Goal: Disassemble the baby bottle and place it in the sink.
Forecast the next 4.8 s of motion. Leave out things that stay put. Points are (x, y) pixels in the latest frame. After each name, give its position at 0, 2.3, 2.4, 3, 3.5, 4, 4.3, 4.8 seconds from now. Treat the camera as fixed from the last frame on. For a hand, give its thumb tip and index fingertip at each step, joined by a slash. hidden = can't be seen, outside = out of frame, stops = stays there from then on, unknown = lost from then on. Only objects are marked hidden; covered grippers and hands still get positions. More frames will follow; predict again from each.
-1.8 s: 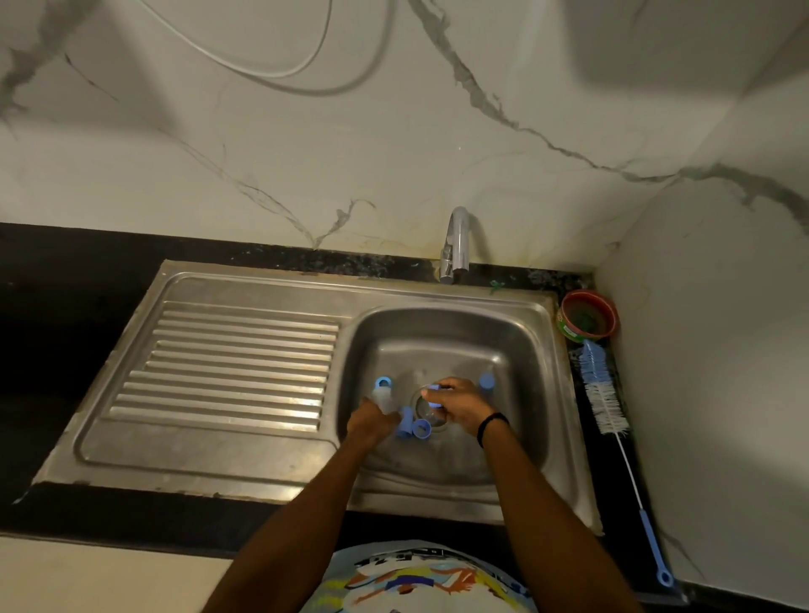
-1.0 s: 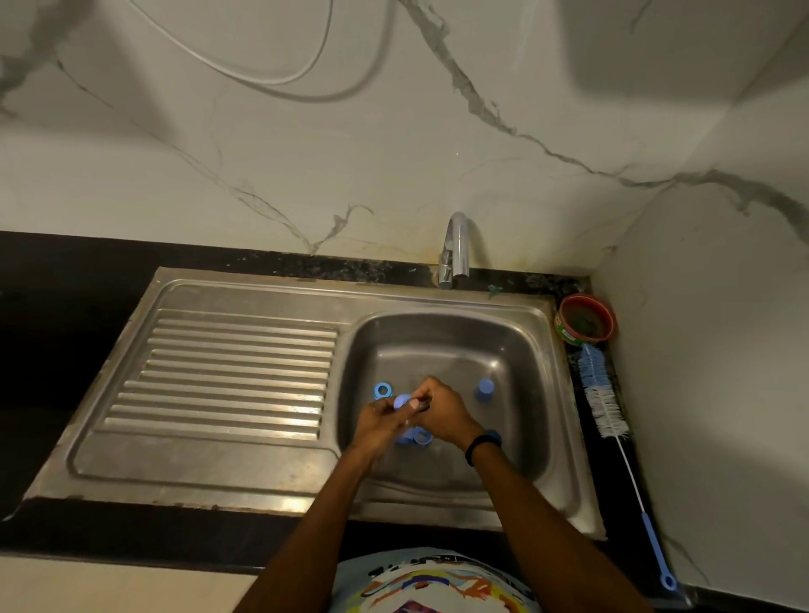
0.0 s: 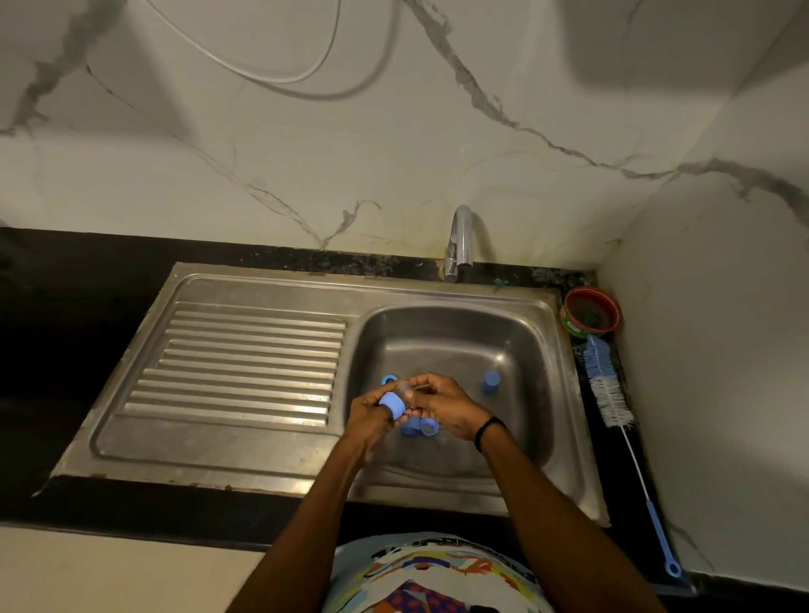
clear baby bottle body: hidden hidden hidden (394, 423) (399, 421) (404, 418) (407, 416) (437, 392)
blue bottle screw collar: (392, 404) (403, 357) stops
clear bottle nipple: (406, 392) (443, 366) (443, 366) (443, 366) (443, 366) (443, 366) (443, 366) hidden
left hand: (407, 389)/(401, 395) (407, 387)/(407, 380) (405, 394)/(404, 390) (372, 393)/(367, 387) (401, 433)/(380, 421) (399, 437)/(389, 434) (416, 433)/(395, 427) (438, 412)/(426, 404)
right hand: (406, 393)/(407, 389) (459, 390)/(458, 388) (460, 401)/(457, 399) (457, 417)/(455, 428) (452, 425)/(449, 422) (456, 434)/(454, 430) (442, 416)/(441, 421) (433, 376)/(436, 388)

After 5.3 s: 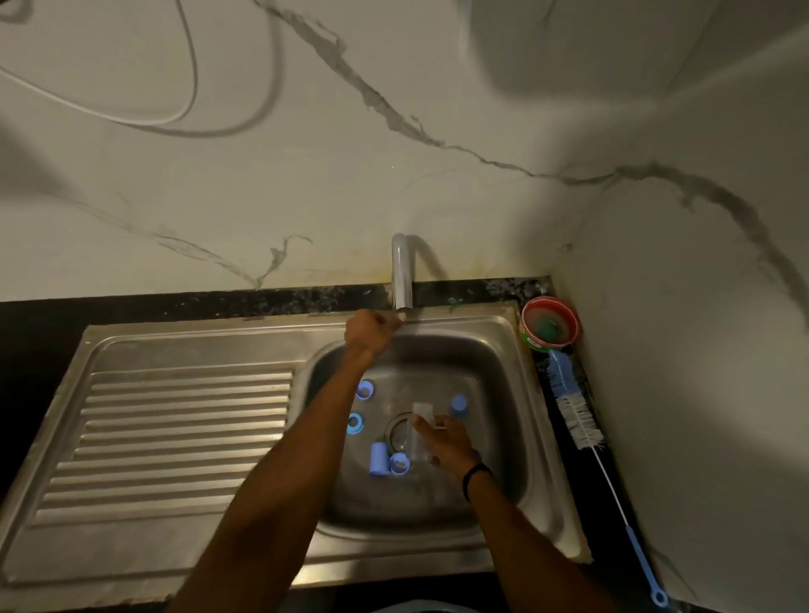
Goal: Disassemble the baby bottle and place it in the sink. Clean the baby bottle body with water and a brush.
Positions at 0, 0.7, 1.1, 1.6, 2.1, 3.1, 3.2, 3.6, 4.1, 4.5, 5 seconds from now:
clear baby bottle body: (421, 430) (421, 421) (425, 422) (419, 414) (408, 405) (390, 393) (388, 391) (380, 377) (379, 378) (376, 378) (391, 363)
blue and white bottle brush: (584, 431) (584, 431) (584, 431) (584, 431) (584, 431) (584, 431) (584, 431) (584, 431) (581, 431) (565, 421) (497, 373)
chrome tap lever: (392, 290) (388, 294) (386, 304) stops
left hand: (400, 318)/(389, 333) (388, 294)/(386, 302) (382, 300)/(385, 311) (378, 332)/(383, 344) unknown
right hand: (412, 414)/(418, 429) (413, 407)/(417, 421) (418, 408)/(422, 424) (412, 409)/(422, 410) (402, 407)/(416, 397) (403, 393)/(405, 410) (409, 395)/(412, 408) (524, 405)/(521, 401) (554, 449)/(594, 440) (552, 443)/(578, 429) (494, 384)/(501, 379)

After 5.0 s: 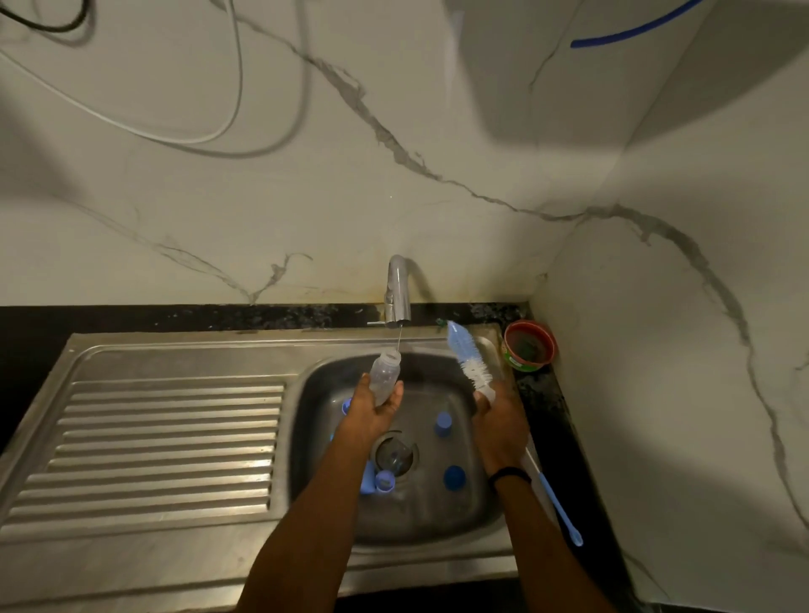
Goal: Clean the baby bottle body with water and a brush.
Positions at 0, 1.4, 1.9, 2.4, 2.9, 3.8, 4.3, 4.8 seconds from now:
clear baby bottle body: (384, 375) (378, 361) (371, 353) (377, 356) (382, 350) (386, 345) (384, 353) (380, 345)
blue and white bottle brush: (484, 386) (445, 376) (417, 373) (425, 376) stops
left hand: (370, 373)/(384, 385) (369, 349)/(372, 354) (360, 344)/(363, 348) (376, 342)/(381, 350) (387, 342)/(383, 345) (386, 342)/(384, 342) (377, 342)/(380, 346) (378, 335)/(373, 334)
right hand: (481, 395)/(487, 391) (460, 383)/(457, 394) (418, 374)/(418, 387) (426, 373)/(429, 387) stops

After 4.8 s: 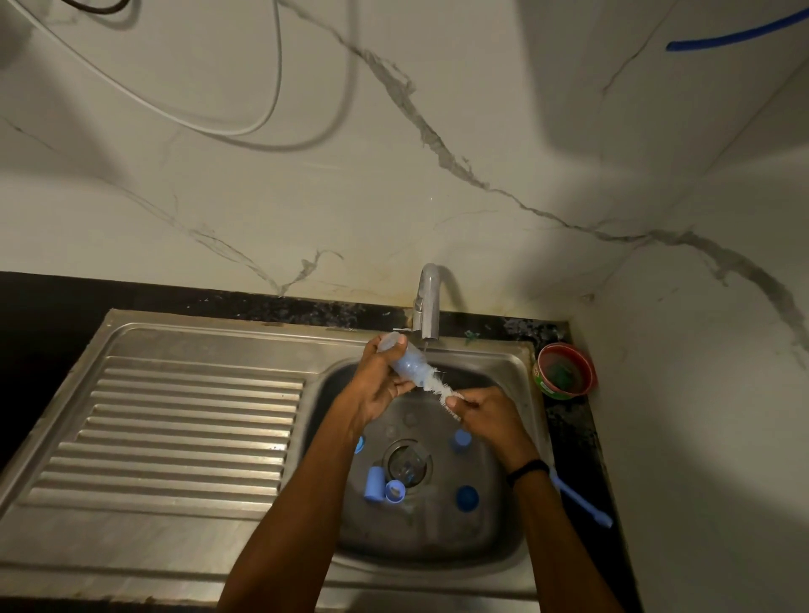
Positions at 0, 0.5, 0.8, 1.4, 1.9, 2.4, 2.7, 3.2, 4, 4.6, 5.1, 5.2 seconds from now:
blue and white bottle brush: (447, 396) (453, 398) (456, 390) (452, 395) (455, 388) (456, 390) (451, 387) (461, 390) (472, 379) (469, 380) stops
right hand: (448, 398)/(447, 411) (454, 397)/(454, 417) (456, 389)/(457, 410) (449, 396)/(448, 406) (454, 386)/(451, 393) (450, 387)/(451, 401) (445, 385)/(447, 399) (469, 397)/(462, 391) (478, 389)/(470, 367) stops

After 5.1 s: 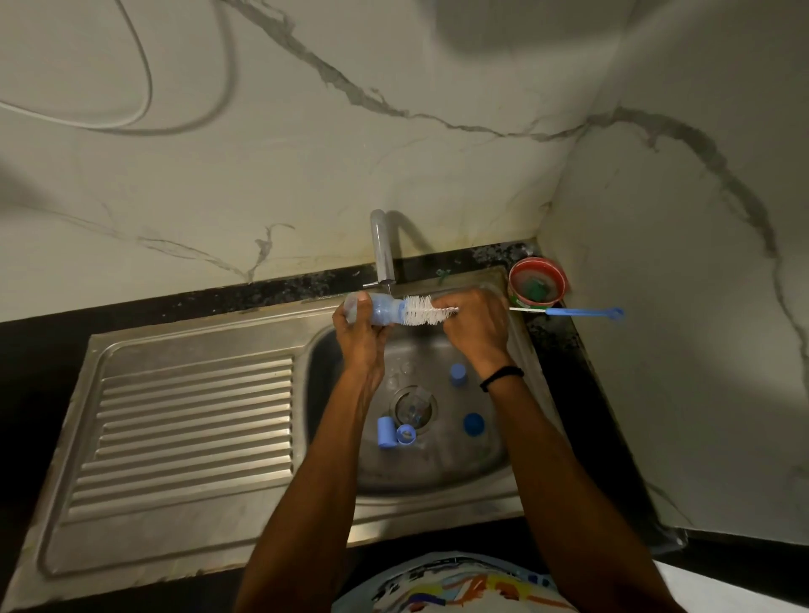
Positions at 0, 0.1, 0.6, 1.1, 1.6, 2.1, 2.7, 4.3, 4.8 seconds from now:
clear baby bottle body: (372, 310) (367, 308) (371, 311) (358, 316) (376, 314) (376, 316) (375, 318) (373, 326) (368, 333)
blue and white bottle brush: (435, 310) (433, 311) (432, 313) (436, 323) (433, 324) (438, 327) (436, 322) (426, 337) (423, 343)
left hand: (371, 298)/(357, 299) (369, 296)/(353, 298) (369, 299)/(360, 299) (354, 305)/(342, 309) (372, 305)/(368, 306) (366, 307)/(369, 309) (375, 311)/(358, 308) (359, 316)/(369, 320) (361, 325)/(358, 328)
right hand: (445, 318)/(435, 299) (443, 319)/(434, 300) (439, 318)/(431, 302) (445, 331)/(436, 315) (438, 325)/(432, 314) (439, 335)/(434, 322) (444, 327)/(436, 312) (432, 340)/(439, 354) (427, 344)/(431, 360)

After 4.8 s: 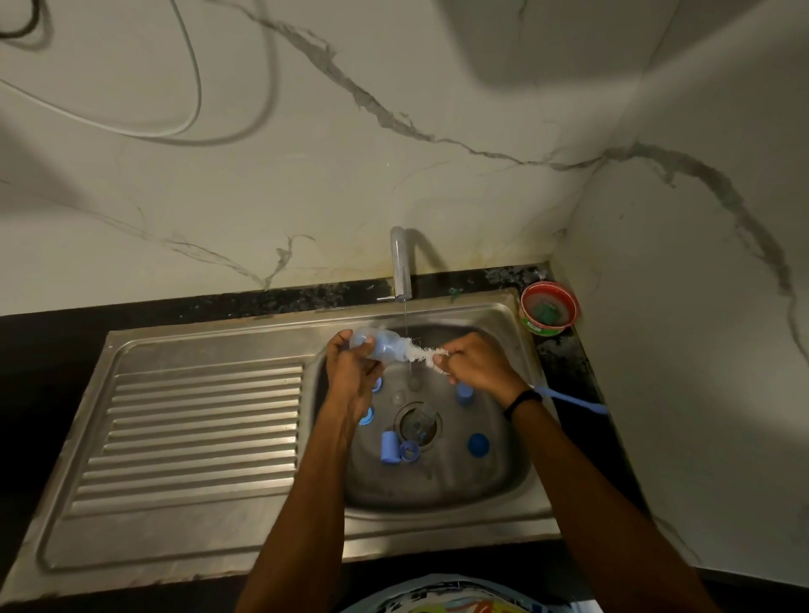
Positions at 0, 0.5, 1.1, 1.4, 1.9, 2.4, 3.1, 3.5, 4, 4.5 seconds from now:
clear baby bottle body: (380, 345) (373, 348) (375, 346) (374, 354) (373, 354) (370, 362) (351, 368) (366, 355) (383, 370) (381, 366)
blue and white bottle brush: (435, 359) (429, 360) (431, 367) (436, 371) (448, 356) (460, 370) (480, 363) (462, 357) (428, 358) (428, 355)
left hand: (374, 337)/(370, 340) (368, 321)/(363, 317) (372, 335)/(372, 335) (378, 355)/(382, 342) (365, 342)/(369, 345) (360, 346)/(360, 352) (332, 348)/(338, 356) (356, 348)/(361, 353) (383, 362)/(378, 359) (383, 360)/(380, 358)
right hand: (438, 360)/(442, 375) (433, 366)/(426, 371) (437, 370)/(440, 387) (441, 368)/(445, 387) (470, 366)/(474, 373) (471, 372)/(480, 386) (492, 365)/(486, 373) (470, 361)/(457, 345) (429, 355)/(421, 348) (431, 352)/(430, 350)

